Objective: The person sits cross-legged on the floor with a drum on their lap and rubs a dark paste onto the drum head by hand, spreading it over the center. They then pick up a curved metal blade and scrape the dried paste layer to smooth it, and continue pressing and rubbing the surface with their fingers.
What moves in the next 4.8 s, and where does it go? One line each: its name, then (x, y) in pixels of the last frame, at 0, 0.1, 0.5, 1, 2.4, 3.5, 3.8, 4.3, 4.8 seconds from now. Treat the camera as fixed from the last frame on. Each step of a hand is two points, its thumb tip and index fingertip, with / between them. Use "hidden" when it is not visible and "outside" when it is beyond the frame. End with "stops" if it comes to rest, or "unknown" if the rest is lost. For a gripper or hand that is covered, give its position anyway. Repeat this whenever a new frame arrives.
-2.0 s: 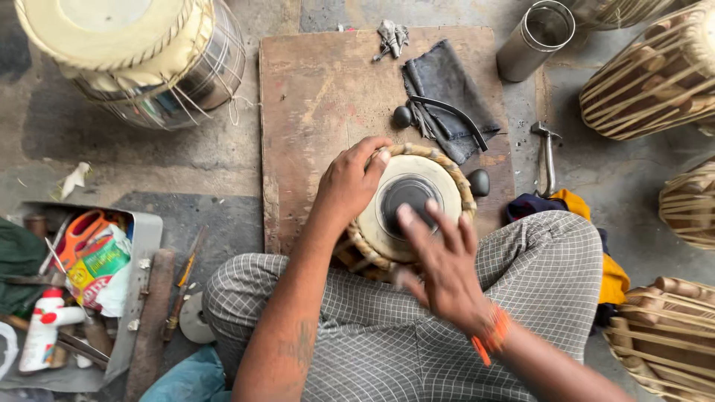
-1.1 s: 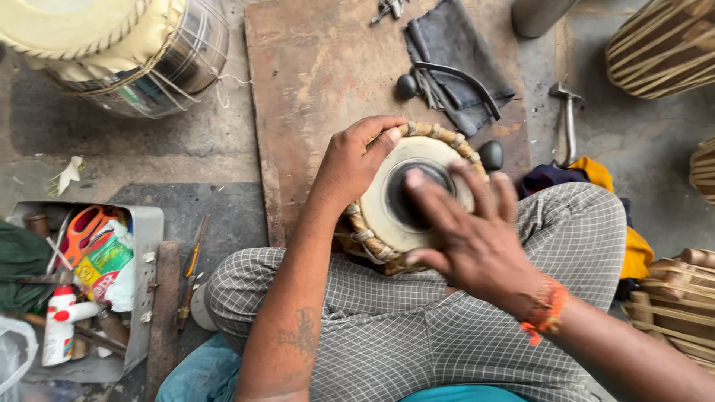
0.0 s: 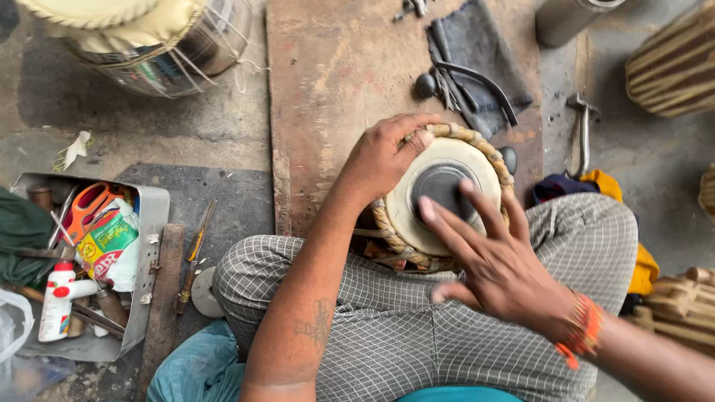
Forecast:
left hand: (430, 135)/(435, 118) (428, 137)/(433, 122) (423, 137)/(427, 120) (414, 130)/(406, 123) (422, 124)/(431, 108) (421, 125)/(425, 112) (414, 120)/(416, 108) stops
right hand: (438, 299)/(436, 206) (436, 283)/(443, 194) (429, 274)/(446, 191) (430, 268)/(451, 187) (437, 287)/(431, 197) (429, 267)/(435, 181) (425, 276)/(434, 187) (422, 278)/(432, 192) (423, 273)/(440, 187)

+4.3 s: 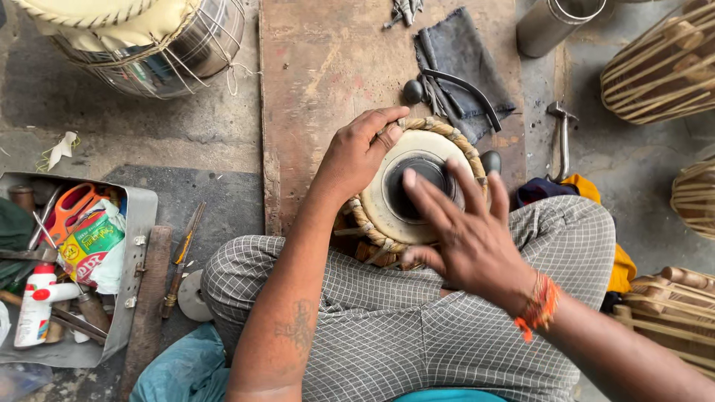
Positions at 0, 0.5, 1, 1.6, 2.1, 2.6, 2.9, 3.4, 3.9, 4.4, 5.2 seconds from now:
left hand: (400, 128)/(404, 108) (399, 126)/(403, 109) (409, 125)/(407, 101) (406, 131)/(407, 119) (403, 125)/(388, 104) (400, 130)/(403, 117) (401, 126)/(386, 108) (403, 132)/(408, 112) (383, 124)/(366, 124) (397, 120)/(395, 116) (401, 129)/(401, 112)
right hand: (411, 276)/(420, 192) (412, 271)/(428, 187) (416, 292)/(414, 205) (412, 267)/(432, 182) (408, 287)/(417, 202) (406, 278)/(421, 193) (415, 282)/(418, 195) (407, 258)/(417, 179) (407, 257)/(424, 180) (405, 271)/(420, 186) (405, 273)/(420, 187)

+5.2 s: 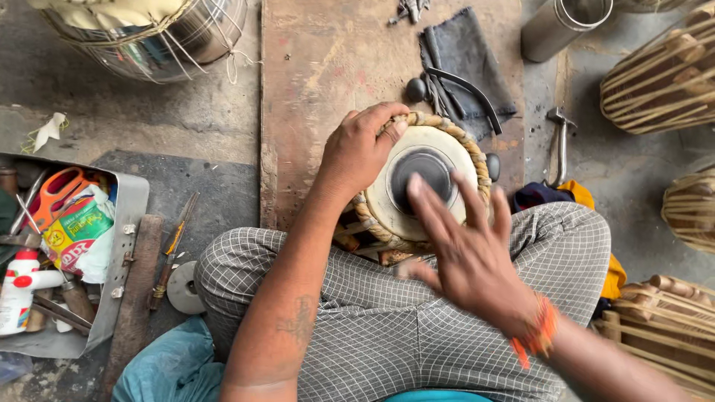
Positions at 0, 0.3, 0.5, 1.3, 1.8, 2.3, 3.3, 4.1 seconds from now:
left hand: (403, 127)/(404, 109) (399, 124)/(398, 109) (395, 123)/(395, 110) (398, 121)/(404, 98) (377, 118)/(373, 110) (393, 114)/(398, 98) (391, 118)/(395, 87) (387, 128)/(387, 107)
right hand: (402, 272)/(421, 186) (397, 267)/(421, 181) (397, 263)/(420, 177) (404, 270)/(410, 185) (406, 254)/(421, 170) (405, 270)/(421, 179) (396, 257)/(417, 175) (402, 269)/(415, 190)

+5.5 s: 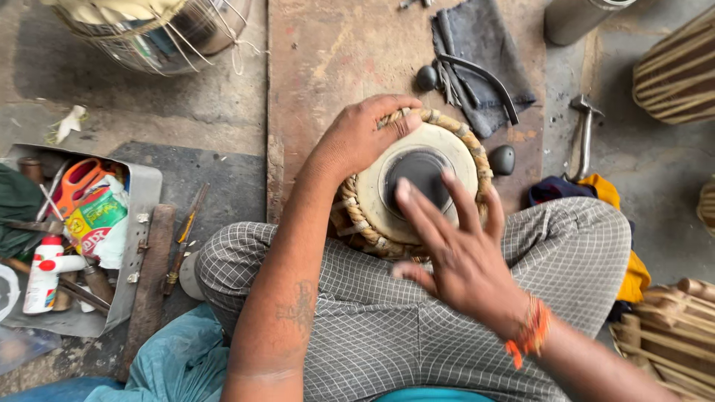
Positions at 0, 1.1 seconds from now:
left hand: (419, 125)/(417, 104) (404, 110)/(404, 91)

